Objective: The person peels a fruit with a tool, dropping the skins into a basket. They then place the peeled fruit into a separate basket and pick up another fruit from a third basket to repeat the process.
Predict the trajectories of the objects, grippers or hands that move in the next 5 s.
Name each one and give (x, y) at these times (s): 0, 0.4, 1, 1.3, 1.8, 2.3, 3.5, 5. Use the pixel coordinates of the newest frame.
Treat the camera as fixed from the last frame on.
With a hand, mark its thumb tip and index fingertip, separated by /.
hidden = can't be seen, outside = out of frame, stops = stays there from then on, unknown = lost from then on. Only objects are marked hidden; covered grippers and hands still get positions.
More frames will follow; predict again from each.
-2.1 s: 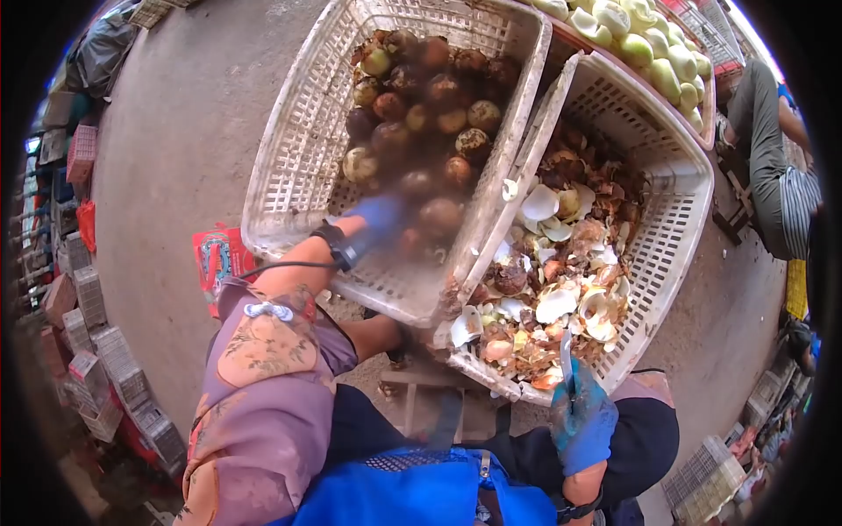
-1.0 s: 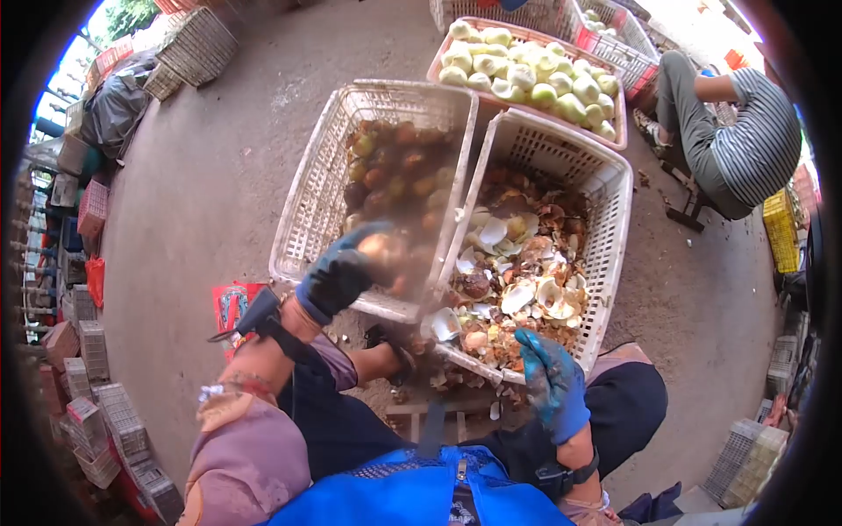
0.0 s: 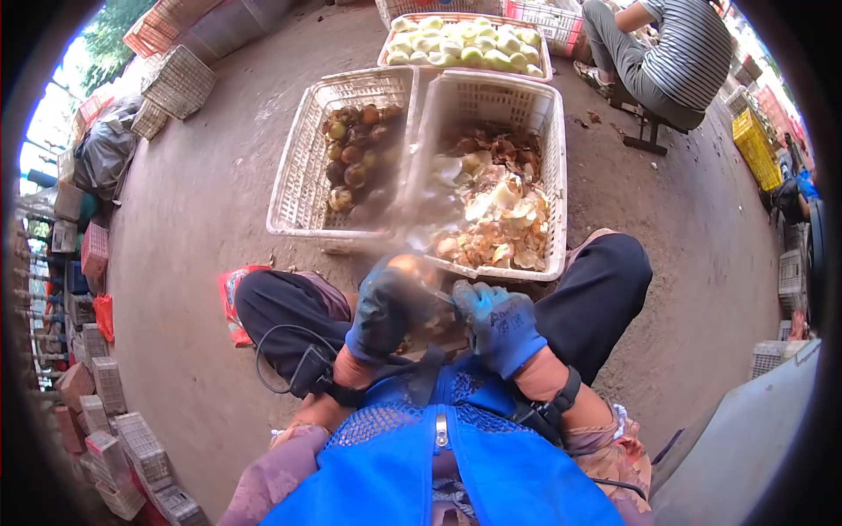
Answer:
onion: (409, 271) (407, 267) (425, 246) (436, 233) (444, 245) (468, 245) (430, 260) (414, 259)
small paring knife: (439, 296) (430, 282) (447, 266) (454, 264) (464, 262) hidden hidden hidden
left hand: (388, 275)/(415, 255) (399, 259)/(406, 254) (421, 230)/(433, 237) (434, 246)/(430, 222) (435, 220)/(454, 236) (478, 262)/(476, 248) (412, 261)/(435, 238) (389, 250)/(406, 247)
right hand: (469, 316)/(463, 296) (455, 301)/(446, 283) (462, 270)/(460, 256) (476, 277)/(472, 258) (483, 276)/(478, 263) (494, 250)/(488, 226) (456, 293)/(456, 258) (438, 309)/(445, 282)

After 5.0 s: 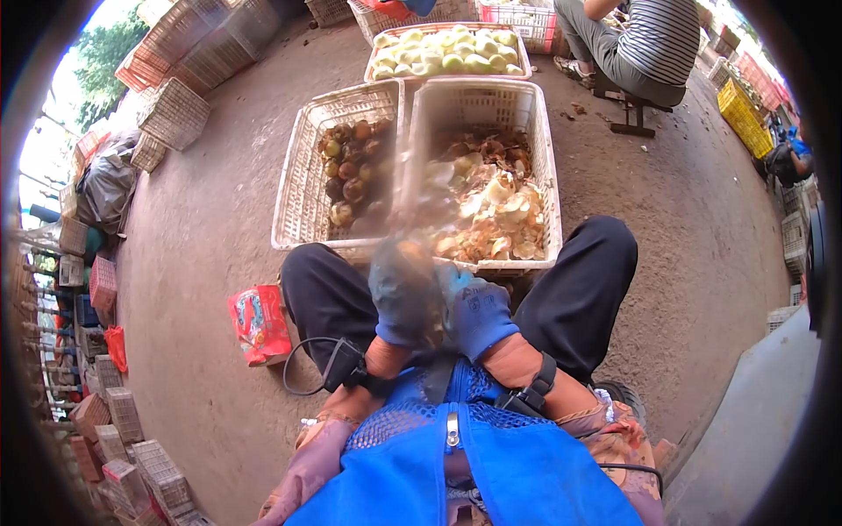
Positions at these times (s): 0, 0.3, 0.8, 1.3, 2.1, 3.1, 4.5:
onion: (412, 255) (412, 256) (423, 255) (424, 248) (457, 222) (447, 221) (449, 248)
left hand: (387, 249)/(404, 245) (405, 252)/(411, 243) (398, 237)/(422, 246) (426, 237)/(425, 241) (456, 228)/(450, 217) (455, 237)/(444, 198) (456, 266)/(442, 234)
right hand: (439, 301)/(444, 274) (448, 293)/(448, 276) (458, 279)/(450, 261) (445, 278)/(449, 257) (446, 246)/(447, 235) (492, 216)/(495, 190) (466, 273)/(466, 268)

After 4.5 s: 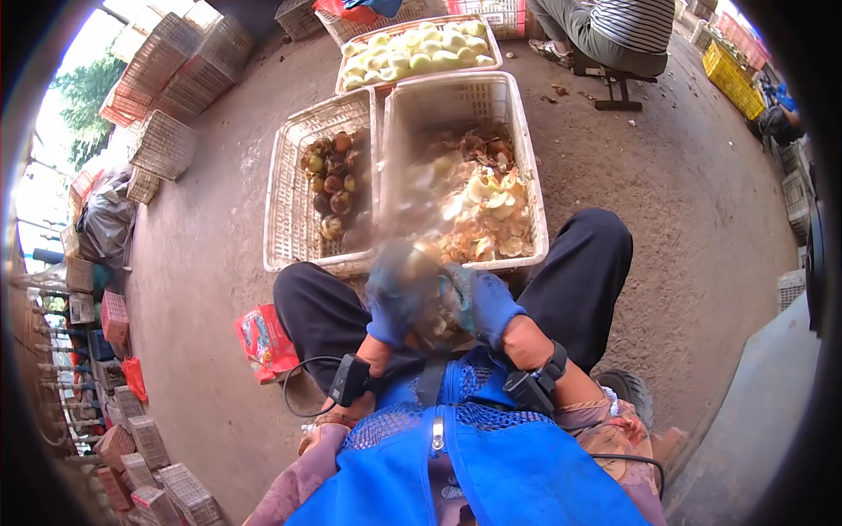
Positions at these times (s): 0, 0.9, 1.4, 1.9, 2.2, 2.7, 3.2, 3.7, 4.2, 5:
small paring knife: hidden (453, 271) (481, 228) (469, 236) (473, 229) (479, 217) (486, 205) (482, 212) (477, 221) (489, 211)
left hand: (431, 277)/(412, 247) (435, 275)/(424, 251) (437, 283)/(422, 252) (419, 277)/(414, 244) (418, 271)/(409, 249) (425, 276)/(416, 250) (415, 278)/(413, 244) (414, 278)/(406, 243) (436, 285)/(430, 247) (400, 250)/(424, 235)
right hand: (441, 284)/(443, 277) (474, 292)/(472, 275) (464, 250)/(458, 242) (470, 252)/(466, 235) (458, 277)/(450, 244) (449, 255)/(443, 249) (480, 236)/(479, 227) (469, 271)/(457, 252) (463, 246)/(453, 241) (489, 236)/(488, 214)

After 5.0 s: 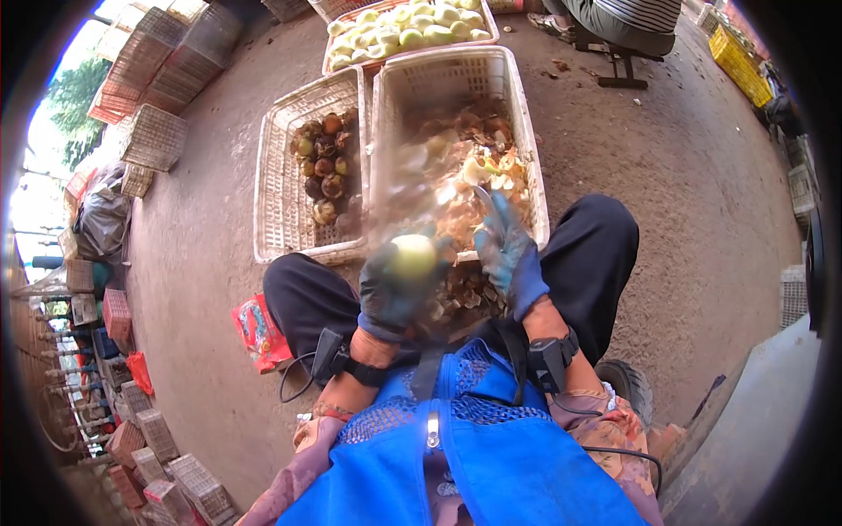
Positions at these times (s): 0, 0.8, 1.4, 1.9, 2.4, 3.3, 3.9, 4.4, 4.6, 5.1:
small paring knife: (484, 200) (482, 211) (451, 261) (459, 256) (487, 203) hidden hidden hidden hidden hidden
left hand: (386, 247)/(412, 229) (396, 246)/(414, 224) (428, 262)/(429, 245) (401, 247)/(415, 234) (432, 279)/(426, 242) (433, 274)/(434, 248) (391, 252)/(417, 235) (419, 265)/(432, 245) (392, 261)/(417, 243) (397, 259)/(421, 244)
right hand: (483, 228)/(483, 203) (479, 239)/(479, 235) (459, 262)/(457, 242) (468, 257)/(465, 244) (486, 229)/(482, 219) (463, 260)/(456, 244) (462, 270)/(452, 250) (467, 258)/(460, 237) (462, 269)/(455, 248) (460, 267)/(458, 253)

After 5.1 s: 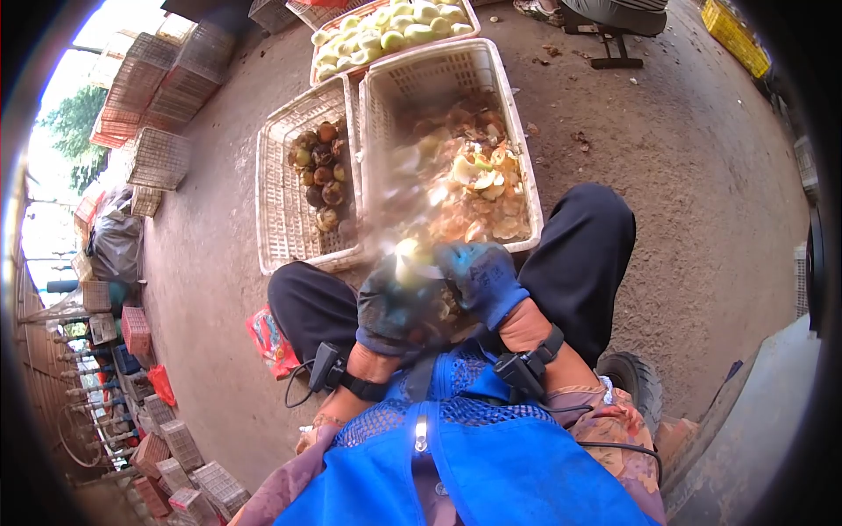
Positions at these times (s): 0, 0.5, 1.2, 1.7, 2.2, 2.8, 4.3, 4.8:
onion: (412, 258) (411, 267) (409, 264) (407, 267) (408, 277) (412, 256) (419, 273) (428, 274)
small paring knife: hidden (446, 260) (442, 264) (449, 260) (455, 256) (461, 229) hidden (475, 213)
left hand: (384, 266)/(408, 250) (398, 281)/(410, 249) (405, 277)/(398, 239) (413, 282)/(407, 245) (402, 280)/(402, 241) (424, 269)/(416, 241) (417, 283)/(402, 223) (425, 295)/(406, 227)
right hand: (448, 271)/(444, 257) (460, 248)/(459, 238) (452, 266)/(449, 257) (453, 281)/(440, 261) (464, 254)/(458, 242) (443, 266)/(432, 248) (462, 264)/(464, 257) (452, 239)/(446, 237)

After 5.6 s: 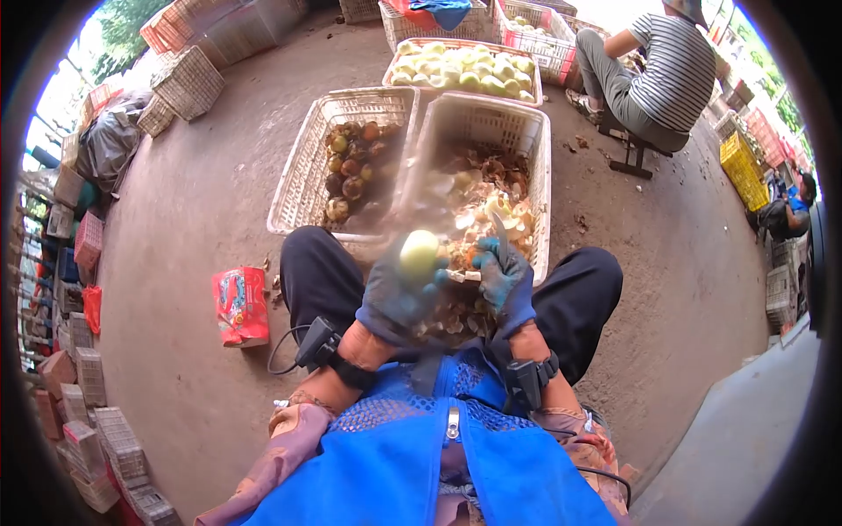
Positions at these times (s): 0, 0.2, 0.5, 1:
onion: (420, 254) (418, 259) (287, 185) (379, 87)
small paring knife: (499, 230) (500, 218) (502, 201) (505, 176)
left hand: (418, 249)/(433, 249) (390, 238)/(416, 239) (264, 176)/(282, 169) (368, 75)/(373, 77)
right hand: (483, 252)/(477, 242) (450, 263)/(449, 238) (489, 245)/(479, 214) (513, 201)/(512, 179)

